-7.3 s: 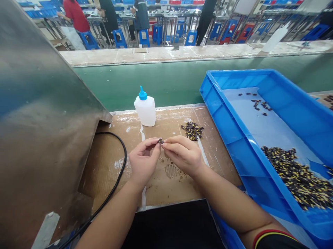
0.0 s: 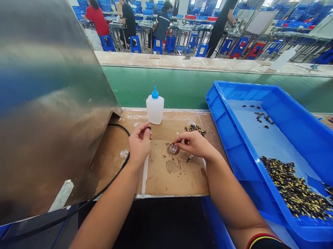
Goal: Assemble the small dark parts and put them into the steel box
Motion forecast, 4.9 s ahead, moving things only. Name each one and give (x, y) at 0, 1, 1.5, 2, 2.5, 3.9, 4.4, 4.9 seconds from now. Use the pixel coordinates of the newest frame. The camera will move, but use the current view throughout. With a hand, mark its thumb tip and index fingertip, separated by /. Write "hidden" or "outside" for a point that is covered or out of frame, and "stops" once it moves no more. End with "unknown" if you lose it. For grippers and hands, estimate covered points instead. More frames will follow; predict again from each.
small dark oval shell: (149, 128) (159, 133) (162, 134) (163, 134) (164, 135) (163, 134) (159, 133) (161, 137)
small black and yellow insert: (173, 145) (172, 137) (169, 141) (173, 136) (171, 136) (171, 133) (171, 135) (167, 138)
left hand: (151, 128)/(150, 124) (159, 134)/(159, 128) (164, 136)/(162, 129) (165, 137)/(161, 131) (166, 138)/(164, 130) (164, 137)/(162, 131) (161, 135)/(157, 135) (161, 137)/(158, 137)
right hand: (177, 144)/(173, 145) (173, 136)/(175, 135) (171, 140)/(172, 140) (175, 135)/(175, 135) (173, 135)/(173, 135) (173, 132)/(174, 135) (172, 138)/(175, 139) (169, 143)/(169, 140)

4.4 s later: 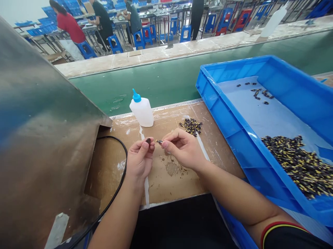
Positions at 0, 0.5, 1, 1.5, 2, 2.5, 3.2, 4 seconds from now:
small dark oval shell: (148, 141) (151, 145) (151, 145) (151, 145) (153, 144) (156, 143) stops
small black and yellow insert: (160, 142) (156, 147) (155, 147) (155, 147) (155, 146) (157, 144) stops
left hand: (150, 143)/(147, 143) (149, 146)/(148, 145) (152, 148)/(148, 147) (152, 148)/(149, 147) (154, 147)/(151, 147) (157, 146)/(155, 144) (155, 147)/(157, 143) (154, 147)/(158, 144)
right hand: (161, 144)/(166, 144) (159, 150)/(158, 149) (158, 152)/(156, 150) (159, 151)/(155, 150) (161, 150)/(156, 151) (162, 147)/(157, 149) (163, 147)/(160, 150) (163, 146)/(159, 147)

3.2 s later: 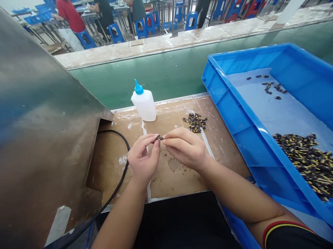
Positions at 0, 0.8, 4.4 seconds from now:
right hand: (166, 143)/(163, 145) (166, 141)/(162, 142) (254, 193)/(261, 198)

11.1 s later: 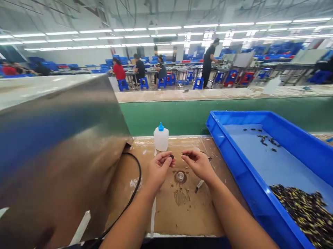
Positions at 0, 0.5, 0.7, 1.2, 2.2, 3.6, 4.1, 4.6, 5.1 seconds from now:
small black and yellow insert: (182, 154) (180, 157) (179, 159) (180, 156) (186, 168) (181, 172) (184, 163) (181, 161) (179, 161)
left hand: (173, 156)/(172, 153) (175, 159)/(176, 156) (174, 161)/(175, 156) (176, 159)/(175, 158) (174, 156)/(171, 150) (173, 155)/(170, 152) (172, 158)/(168, 157) (174, 160)/(171, 159) (175, 160)/(172, 160)
right hand: (181, 156)/(181, 153) (180, 158)/(179, 157) (180, 160)/(178, 158) (180, 158)/(178, 156) (187, 166)/(184, 167) (184, 171)/(182, 174) (186, 162)/(185, 163) (183, 164)/(181, 160) (180, 165)/(179, 162)

